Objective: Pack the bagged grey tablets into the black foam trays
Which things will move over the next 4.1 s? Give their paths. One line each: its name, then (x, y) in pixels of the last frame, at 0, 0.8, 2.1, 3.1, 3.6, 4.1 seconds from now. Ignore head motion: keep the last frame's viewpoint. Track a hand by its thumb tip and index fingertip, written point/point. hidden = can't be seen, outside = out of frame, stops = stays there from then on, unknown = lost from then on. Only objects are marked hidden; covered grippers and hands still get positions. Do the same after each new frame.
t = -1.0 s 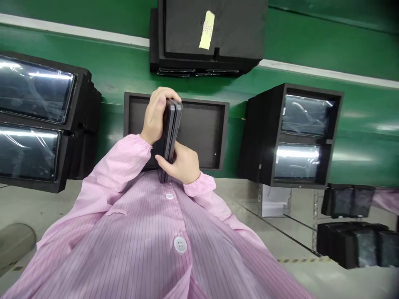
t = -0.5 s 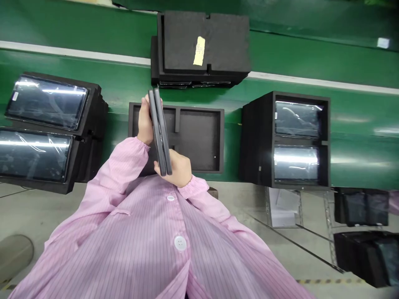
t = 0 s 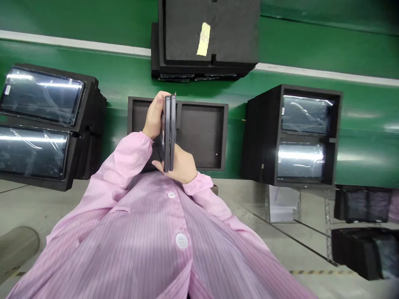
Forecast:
left hand: (155, 94)/(170, 103) (155, 97)/(169, 107) (156, 99)/(171, 107) (161, 101)/(173, 108) unknown
right hand: (154, 160)/(166, 155) (171, 152)/(178, 160) (158, 162)/(177, 160) (167, 148)/(181, 153) (178, 136)/(180, 147) (180, 136)/(181, 147)

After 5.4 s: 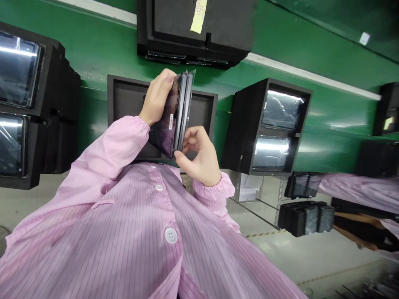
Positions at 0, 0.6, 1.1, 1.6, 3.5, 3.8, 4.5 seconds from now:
grey tablet: (185, 115) (187, 120) (173, 130) (150, 117) (157, 112) (157, 113) (160, 114)
grey tablet: (173, 115) (174, 121) (160, 128) (142, 118) (150, 113) (151, 113) (153, 115)
left hand: (169, 74)/(172, 91) (170, 79)/(178, 93) (143, 91)/(152, 96) (132, 52)/(144, 69) unknown
right hand: (176, 153)/(186, 141) (175, 160)/(185, 147) (155, 156)/(162, 132) (141, 158)/(144, 141) (160, 135)/(159, 149) (160, 144)/(158, 147) (162, 146)/(171, 153)

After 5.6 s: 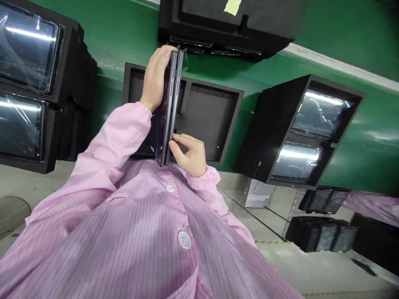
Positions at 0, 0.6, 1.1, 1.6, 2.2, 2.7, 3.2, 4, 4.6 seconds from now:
grey tablet: (175, 108) (168, 119) (165, 130) (169, 136) (168, 137) (163, 141) (161, 111) (165, 100) (168, 112)
grey tablet: (167, 108) (161, 118) (159, 130) (165, 136) (163, 137) (157, 141) (131, 111) (122, 92) (131, 99)
clear plastic bag: hidden hidden hidden hidden hidden hidden (162, 108) (93, 157) (172, 112)
left hand: (165, 55)/(179, 60) (162, 62)/(179, 72) (165, 134)/(180, 73) (170, 131)/(186, 77) (176, 111)/(184, 78) (171, 135)/(185, 87) (151, 141)/(147, 125) (147, 130)/(152, 127) (153, 143)/(152, 130)
right hand: (170, 142)/(164, 139) (164, 134)/(164, 118) (166, 123)/(172, 81) (172, 117)/(172, 84) (178, 100)/(172, 81) (170, 103)/(162, 102) (180, 100)/(174, 107) (117, 184)/(119, 186) (204, 112)/(202, 114)

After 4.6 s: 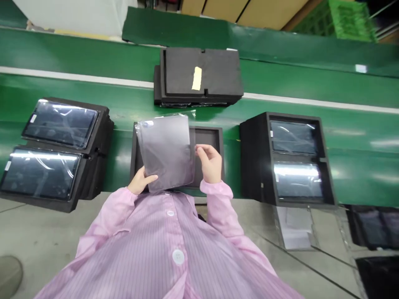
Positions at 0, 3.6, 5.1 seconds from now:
grey tablet: (167, 152) (198, 156) (325, 187)
grey tablet: (140, 145) (166, 159) (239, 134)
clear plastic bag: (170, 152) (198, 156) (325, 187)
black foam tray: (178, 159) (178, 159) (268, 158)
left hand: (158, 176)/(156, 166) (150, 176)/(155, 165) (206, 117)/(199, 112)
right hand: (192, 151)/(192, 151) (177, 161)/(176, 158) (306, 207)/(297, 197)

